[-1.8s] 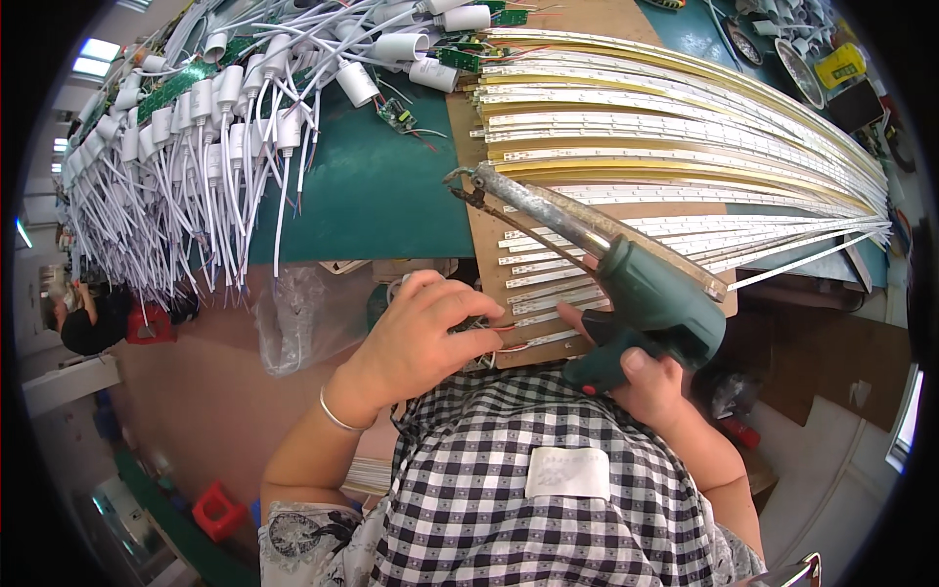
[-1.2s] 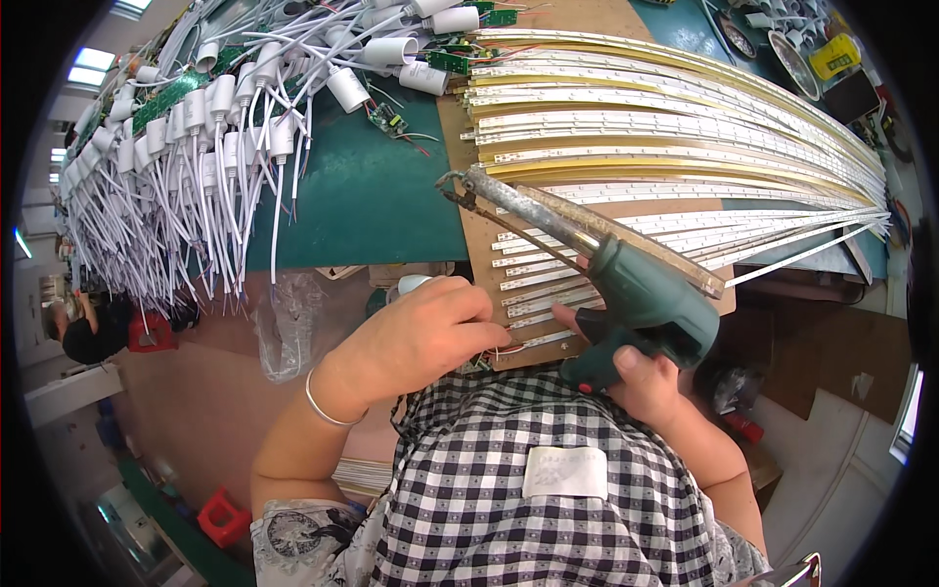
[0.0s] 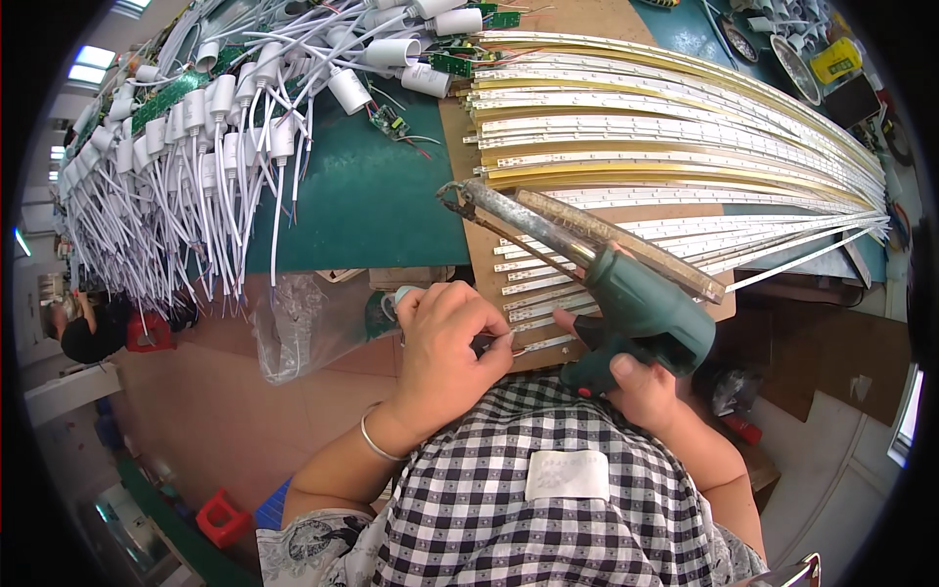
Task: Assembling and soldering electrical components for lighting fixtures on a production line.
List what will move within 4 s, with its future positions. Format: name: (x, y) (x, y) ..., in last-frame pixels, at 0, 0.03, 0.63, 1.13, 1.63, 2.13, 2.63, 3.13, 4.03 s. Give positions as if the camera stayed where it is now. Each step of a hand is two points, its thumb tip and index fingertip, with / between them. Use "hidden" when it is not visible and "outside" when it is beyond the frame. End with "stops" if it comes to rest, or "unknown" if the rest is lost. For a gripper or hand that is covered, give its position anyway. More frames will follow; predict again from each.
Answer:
green soldering gun: (635, 298) (635, 298) (694, 373) (669, 394) (664, 394) (702, 369) (691, 282) (704, 270) (731, 302)
white end cap with driver board and cable: (399, 301) (399, 301) (396, 304) (396, 303) (396, 302) (396, 301) (394, 302) (441, 298) (449, 337)
white end cap with driver board and cable: (351, 92) (351, 92) (351, 92) (351, 92) (351, 92) (351, 92) (351, 92) (351, 92) (351, 114)
right hand: (614, 356)/(609, 256) (614, 356)/(609, 258) (665, 422)/(670, 355) (642, 425)/(647, 401) (641, 426)/(644, 398) (686, 410)/(670, 364) (682, 335)/(662, 261) (702, 317)/(677, 251) (734, 343)/(703, 284)

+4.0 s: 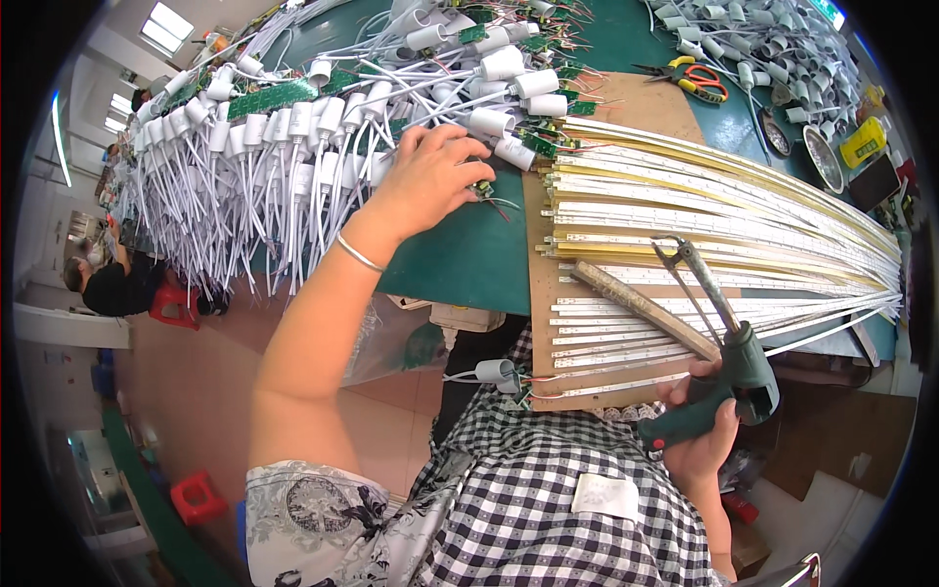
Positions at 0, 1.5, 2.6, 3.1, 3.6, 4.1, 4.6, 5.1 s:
green soldering gun: (737, 370) (614, 348) (682, 442) (684, 447) (672, 446) stops
white end cap with driver board and cable: (448, 164) (525, 395) (516, 372) (520, 367) stops
left hand: (465, 189)/(488, 177) (555, 404)/(553, 390) (538, 369)/(536, 369) (536, 370)/(534, 370) (534, 368)/(533, 367) stops
right hand: (735, 402)/(716, 354) (582, 403)/(587, 375) (652, 470)/(663, 433) (661, 468)/(659, 451) (647, 469)/(648, 450) (643, 467)/(644, 447) (645, 473)/(645, 452) (650, 471)/(652, 442)

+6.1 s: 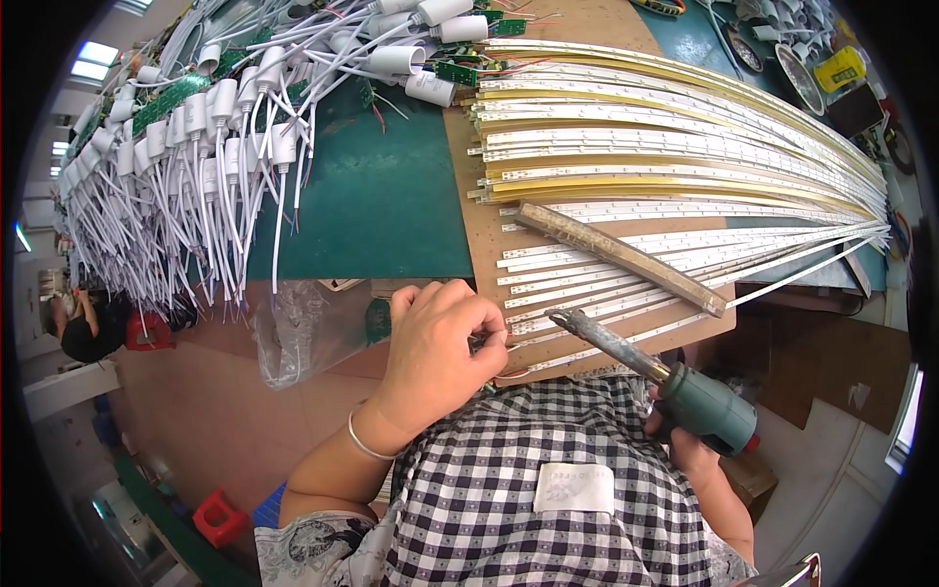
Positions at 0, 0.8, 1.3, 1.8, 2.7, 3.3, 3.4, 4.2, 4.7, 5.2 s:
green soldering gun: (687, 396) (683, 394) (672, 401) (669, 401) (698, 397) (691, 390) (690, 392) (678, 393) (720, 369) (718, 376)
white end cap with driver board and cable: (475, 342) (473, 352) (467, 345) (469, 337) (468, 338) (464, 341) (464, 342) (448, 344) stops
left hand: (492, 336)/(489, 333) (499, 339)/(502, 335) (498, 341)/(503, 331) (495, 351)/(512, 337) (494, 351)/(510, 335) (494, 347)/(505, 334) (495, 344)/(505, 335) (502, 340)/(502, 336) (427, 193)/(431, 183) (456, 79)/(456, 60)
right hand: (669, 435)/(664, 385) (662, 422)/(658, 391) (652, 431)/(647, 409) (645, 433)/(643, 409) (666, 432)/(671, 395) (672, 426)/(673, 384) (668, 427)/(673, 382) (660, 427)/(657, 400) (708, 413)/(697, 361) (705, 417)/(701, 362)

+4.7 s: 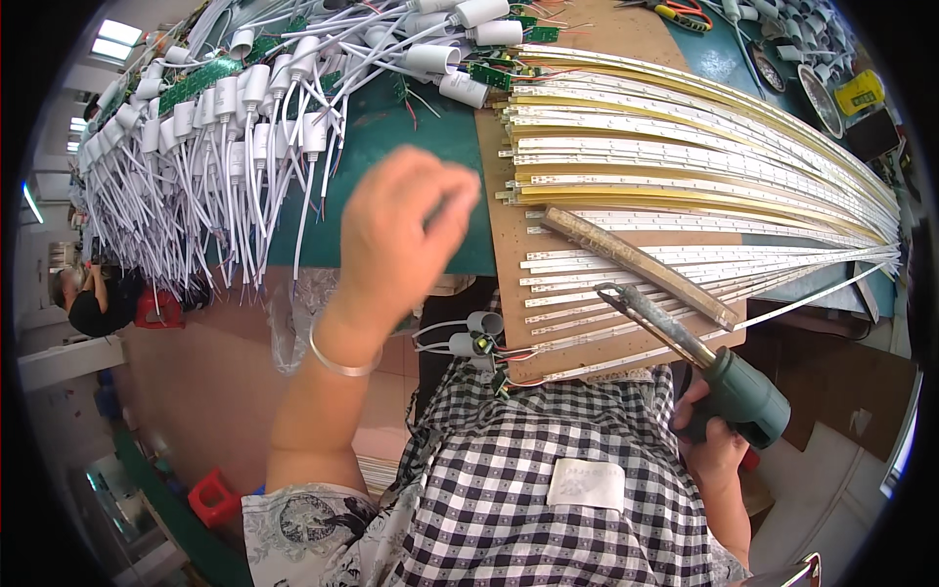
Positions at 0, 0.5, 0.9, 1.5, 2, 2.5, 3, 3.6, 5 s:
green soldering gun: (728, 382) (726, 388) (720, 378) (705, 382) (698, 387) (694, 392) (695, 388) (633, 310) (681, 341)
white end cap with driver board and cable: (462, 90) (469, 80) (443, 218) (446, 254) (440, 262) (437, 273) (439, 270) (430, 272) (433, 263)
left hand: (457, 192)/(461, 182) (487, 82)/(488, 63) (502, 300)/(515, 286) (513, 334)/(517, 325) (514, 340)/(518, 331) (515, 342)/(517, 337) (508, 346)/(512, 337) (510, 338)/(511, 333) (515, 330)/(510, 330)
right hand: (714, 423)/(705, 372) (711, 427)/(710, 373) (709, 415)/(691, 376) (690, 423)/(685, 368) (681, 427)/(677, 375) (678, 430)/(671, 380) (681, 428)/(672, 380) (628, 364)/(592, 314) (664, 395)/(634, 338)

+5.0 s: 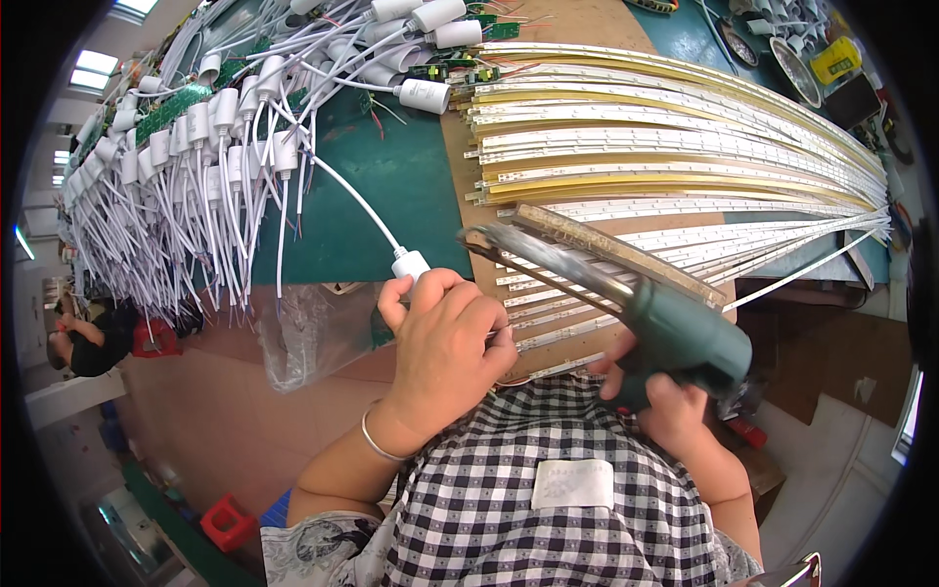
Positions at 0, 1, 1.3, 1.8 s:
green soldering gun: (668, 327) (651, 407) (651, 407) (684, 324)
right hand: (652, 384)/(619, 328) (635, 427)/(634, 401) (637, 422)/(634, 404) (654, 388)/(652, 283)

